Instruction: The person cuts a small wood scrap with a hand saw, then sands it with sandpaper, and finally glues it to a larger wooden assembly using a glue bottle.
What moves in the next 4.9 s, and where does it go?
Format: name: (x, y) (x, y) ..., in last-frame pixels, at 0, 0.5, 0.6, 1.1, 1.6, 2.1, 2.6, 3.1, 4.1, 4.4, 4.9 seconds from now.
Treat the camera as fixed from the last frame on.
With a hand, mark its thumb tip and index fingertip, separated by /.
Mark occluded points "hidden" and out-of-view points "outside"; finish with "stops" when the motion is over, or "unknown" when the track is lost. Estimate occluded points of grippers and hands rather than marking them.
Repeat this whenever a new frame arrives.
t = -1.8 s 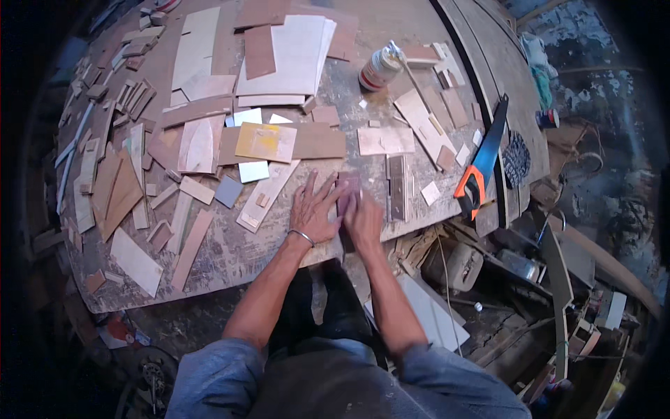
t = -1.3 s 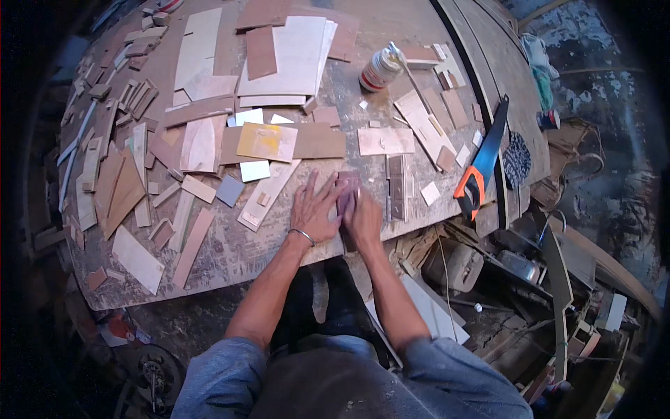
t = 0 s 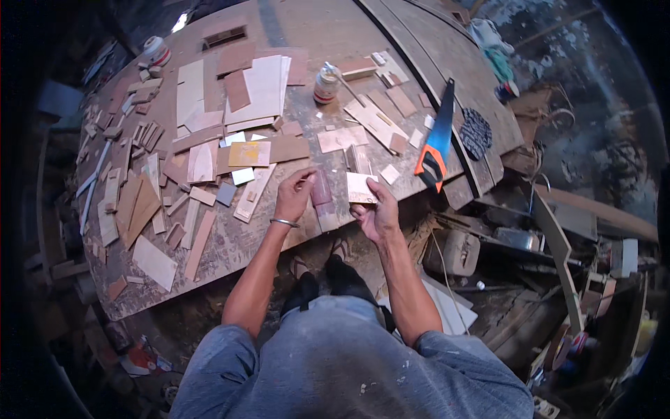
small square plywood piece: (361, 189) (388, 184) (384, 161) (355, 152) (355, 152) (354, 152) (353, 154) (351, 155) (356, 154) (357, 153) (377, 136)
left hand: (318, 183)/(316, 169) (354, 196)/(349, 186) (340, 181)/(332, 174) (345, 165)/(336, 158) (348, 162)/(341, 156) (348, 151)/(341, 156) (349, 152)/(340, 157) (349, 152)/(340, 157) (351, 154)/(341, 156) (349, 153)/(343, 156) (338, 162)/(332, 159)
right hand: (372, 180)/(358, 183) (390, 192)/(388, 188) (388, 169)/(386, 166) (363, 154)/(360, 153) (364, 154)/(359, 151) (367, 155)/(363, 150) (364, 158)/(360, 154) (360, 160)/(358, 158) (365, 156)/(359, 152) (364, 155)/(358, 152) (378, 145)/(376, 147)

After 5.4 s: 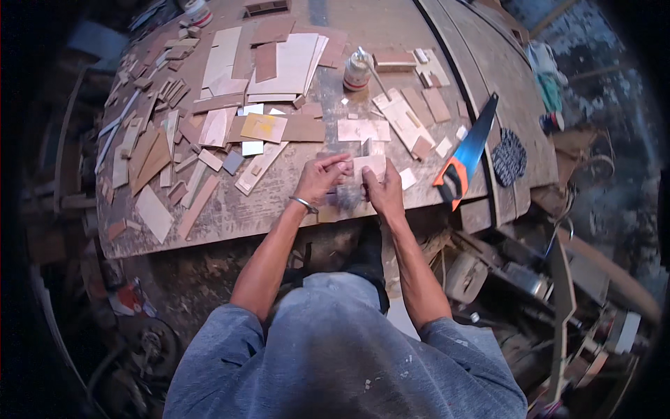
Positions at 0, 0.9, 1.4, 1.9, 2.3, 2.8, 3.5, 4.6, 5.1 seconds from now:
small square plywood piece: (370, 169) (336, 167) (335, 163) (329, 184) (360, 161) (405, 148) (338, 171) (335, 170) (330, 190)
left hand: (342, 168)/(345, 158) (316, 197)/(324, 167) (318, 198)/(326, 167) (315, 199)/(322, 168) (320, 193)/(326, 163) (331, 169)/(329, 159) (323, 190)/(325, 165) (324, 192)/(326, 166) (319, 196)/(323, 169)
right hand: (364, 172)/(366, 167) (326, 175)/(337, 165) (327, 179)/(337, 172) (324, 178)/(331, 174) (361, 157)/(358, 155) (406, 150)/(404, 148) (337, 174)/(338, 176) (333, 173)/(341, 167) (326, 181)/(335, 172)

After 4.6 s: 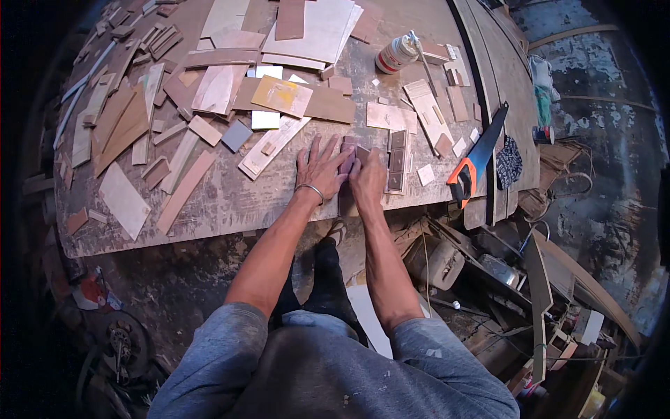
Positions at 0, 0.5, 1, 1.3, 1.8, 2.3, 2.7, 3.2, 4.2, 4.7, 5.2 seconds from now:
small square plywood piece: (362, 155) (354, 176) (408, 148) (436, 148) (403, 138) (400, 134) (396, 135) (396, 134) (386, 162) (374, 167) (358, 176)
left hand: (344, 177)/(350, 149) (338, 181)/(346, 152) (392, 180)/(404, 158) (433, 155)/(432, 157) (375, 146)/(364, 137) (386, 142)/(379, 131) (390, 132)/(377, 133) (387, 133)/(376, 131) (388, 156)/(386, 142) (339, 173)/(344, 151) (340, 177)/(346, 153)
right hand: (360, 159)/(368, 152) (349, 166)/(360, 157) (418, 156)/(412, 150) (440, 160)/(438, 146) (410, 144)/(409, 139) (407, 141)/(405, 135) (406, 141)/(404, 132) (411, 146)/(411, 131) (401, 190)/(421, 162) (365, 170)/(365, 170) (359, 171)/(357, 170)

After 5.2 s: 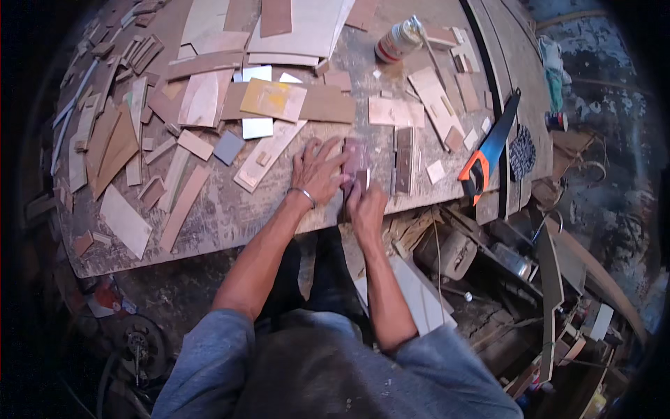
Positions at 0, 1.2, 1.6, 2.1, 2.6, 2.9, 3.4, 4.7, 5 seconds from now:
small square plywood piece: (363, 179) (361, 181) (387, 126) (420, 170) (363, 175) (365, 168) (393, 139) (362, 164) (372, 133)
right hand: (364, 174)/(362, 173) (358, 164)/(362, 157) (381, 132)/(378, 136) (431, 169)/(413, 166) (363, 167)/(362, 164) (362, 165)/(362, 166) (391, 137)/(384, 143) (356, 160)/(366, 159) (368, 136)/(377, 136)

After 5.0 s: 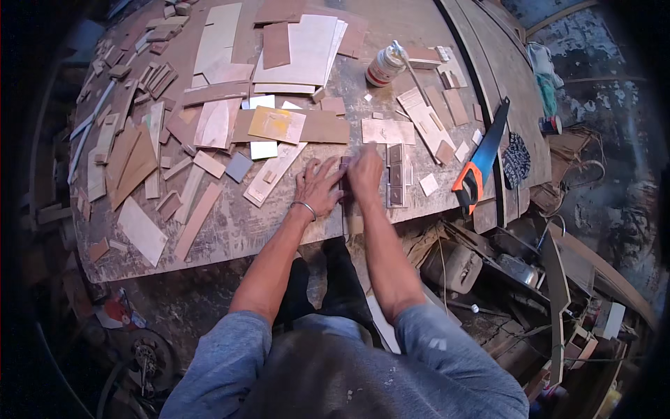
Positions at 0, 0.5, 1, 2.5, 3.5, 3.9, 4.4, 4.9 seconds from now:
small square plywood piece: (361, 153) (429, 183) (422, 149) (393, 156) stops
left hand: (341, 194)/(346, 169) (414, 174)/(415, 166) (369, 144)/(366, 141) (386, 156)/(375, 157) stops
right hand: (357, 156)/(366, 156) (449, 178)/(433, 168) (427, 158)/(426, 159) (403, 159)/(400, 150) stops

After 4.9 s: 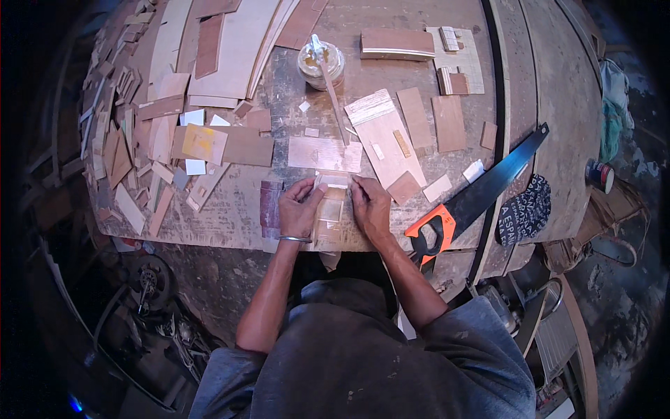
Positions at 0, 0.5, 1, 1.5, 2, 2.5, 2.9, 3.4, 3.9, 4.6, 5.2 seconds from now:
small square plywood piece: (335, 181) (336, 175) (337, 173) (338, 170) (339, 165) (345, 162) (344, 161) (351, 162) (348, 162) (322, 208) (275, 232)
left hand: (325, 187)/(318, 182) (327, 179)/(318, 175) (331, 169)/(320, 167) (319, 158)/(326, 166) (336, 161)/(326, 163) (342, 160)/(323, 162) (331, 152)/(327, 159) (327, 165)/(330, 159) (332, 166)/(331, 156) (316, 213)/(316, 188) (260, 238)/(259, 217)
right hand: (354, 189)/(356, 177) (355, 193)/(351, 175) (354, 193)/(354, 171) (350, 178)/(347, 166) (366, 189)/(359, 161) (370, 180)/(375, 157) (351, 170)/(356, 157) (360, 166)/(362, 154) (355, 168)/(357, 156) (332, 210)/(330, 198) (271, 234)/(281, 220)

